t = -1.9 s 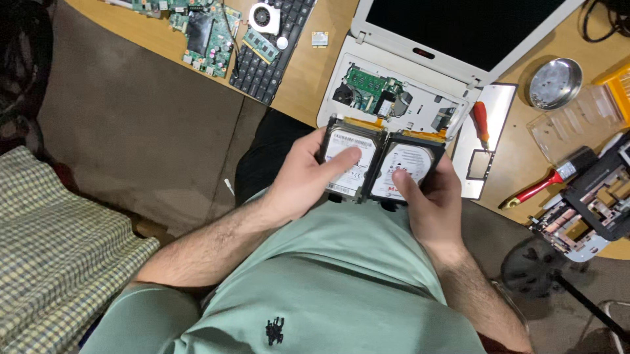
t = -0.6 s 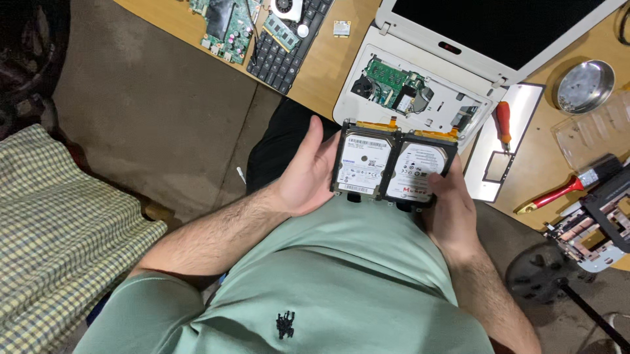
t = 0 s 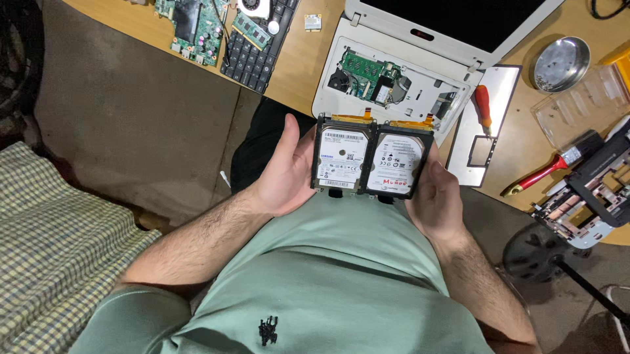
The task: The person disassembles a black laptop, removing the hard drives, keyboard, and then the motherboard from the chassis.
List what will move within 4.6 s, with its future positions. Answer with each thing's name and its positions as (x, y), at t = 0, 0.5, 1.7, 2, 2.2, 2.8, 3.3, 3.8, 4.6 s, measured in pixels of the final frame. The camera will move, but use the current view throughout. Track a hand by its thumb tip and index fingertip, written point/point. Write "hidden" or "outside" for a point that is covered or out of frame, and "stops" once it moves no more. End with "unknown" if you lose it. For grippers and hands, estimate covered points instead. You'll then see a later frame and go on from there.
Samsung hard drive with barcode label: (342, 155) (340, 155) (340, 158) (341, 159) (344, 158) (350, 156) (355, 155) (355, 151) (366, 120)
hard drive with red writing on label: (398, 162) (396, 162) (398, 164) (399, 164) (400, 162) (402, 158) (407, 155) (407, 151) (357, 159)
left hand: (288, 120)/(357, 126) (292, 120)/(355, 125) (323, 125)/(354, 123) (321, 126)/(354, 117) (323, 129)/(357, 115) (350, 179)/(348, 119) (349, 174)/(350, 145) (336, 161)/(345, 136) (354, 165)/(356, 132)
right hand: (434, 169)/(411, 123) (438, 165)/(405, 124) (412, 175)/(423, 132) (411, 173)/(420, 130) (410, 174)/(421, 130) (366, 186)/(403, 134) (366, 183)/(411, 135) (370, 179)/(410, 130) (368, 184)/(379, 150)

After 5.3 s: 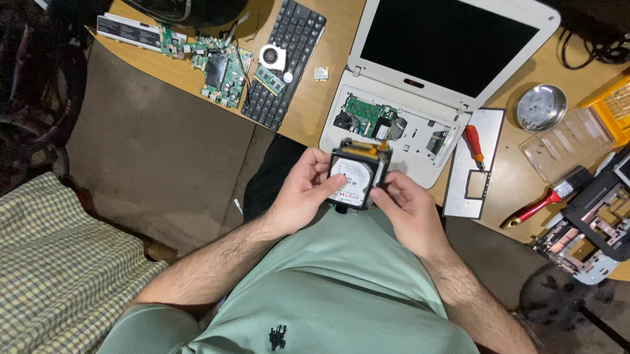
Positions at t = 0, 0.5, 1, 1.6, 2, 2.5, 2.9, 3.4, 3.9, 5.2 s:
Samsung hard drive with barcode label: (368, 153) (390, 157) (344, 143) outside outside stops
hard drive with red writing on label: (350, 179) (319, 152) (314, 121) outside outside outside outside outside stops
red-orange screwdriver: (474, 146) (474, 146) (474, 146) (474, 146) (474, 146) (474, 146) (474, 146) (474, 146) (478, 146) (534, 267)
grey cover plate with cutout: (474, 162) (474, 162) (474, 162) (474, 162) (474, 162) (474, 162) (474, 162) (474, 162) (474, 162) (519, 187)
left hand: (344, 183)/(338, 171) (313, 160)/(288, 123) (329, 139)/(329, 148) outside outside outside outside (331, 131)/(331, 117) (356, 157)/(361, 147) (418, 167)/(422, 170)
right hand: (373, 195)/(373, 188) (391, 178)/(394, 162) (361, 188)/(370, 143) (365, 181)/(354, 164) (366, 175)/(355, 162) (366, 176)/(353, 163) (388, 188)/(379, 173) (436, 187)/(435, 174) (473, 160)/(481, 162) (497, 240)/(506, 254)

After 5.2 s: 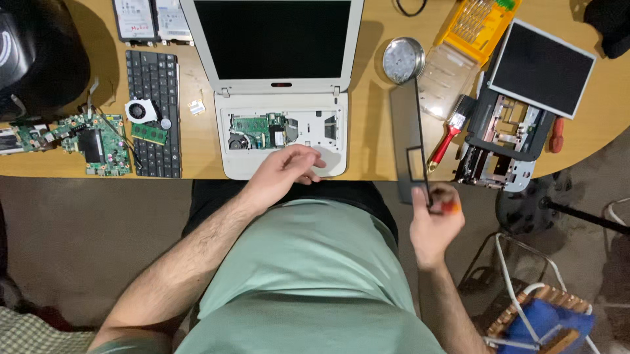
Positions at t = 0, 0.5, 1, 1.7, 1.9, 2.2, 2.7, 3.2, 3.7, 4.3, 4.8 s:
red-orange screwdriver: (447, 206) (413, 180) (389, 171) (374, 157) (368, 153) (363, 124) (356, 112) (364, 100) (361, 98) (397, 120) (423, 118)
grey cover plate with cutout: (408, 141) (322, 169) (283, 157) (287, 166) (281, 161) (282, 134) (283, 128) (283, 129) (282, 127) stops
left hand: (313, 162)/(321, 161) (262, 157)/(265, 147) (251, 185)/(239, 185) (228, 176)/(233, 167) (229, 177)/(229, 173) (235, 149)/(225, 147) (239, 143)/(224, 140) (239, 142)/(223, 141) (240, 141)/(222, 141) (318, 146)/(322, 135) (323, 158)/(332, 135)
right hand: (415, 193)/(425, 203) (380, 189)/(407, 192) (364, 172)/(389, 182) (344, 170)/(375, 170) (341, 169)/(367, 163) (341, 143)/(359, 136) (344, 138)/(355, 132) (346, 126)/(364, 121) (348, 126)/(362, 118) (386, 126)/(390, 134) (413, 121)/(413, 124)

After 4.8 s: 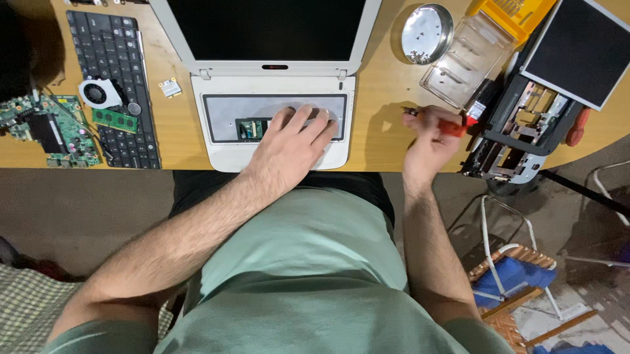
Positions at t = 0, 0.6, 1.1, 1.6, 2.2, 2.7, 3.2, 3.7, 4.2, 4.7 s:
red-orange screwdriver: (444, 126) (461, 112) (457, 63) (457, 63) (385, 129) (382, 131) stops
right hand: (428, 115)/(427, 118) (429, 95)/(452, 98) (447, 55)/(456, 53) (442, 53)/(455, 47) (364, 128)/(378, 128) (360, 129)/(374, 127) (360, 130)/(374, 129) stops

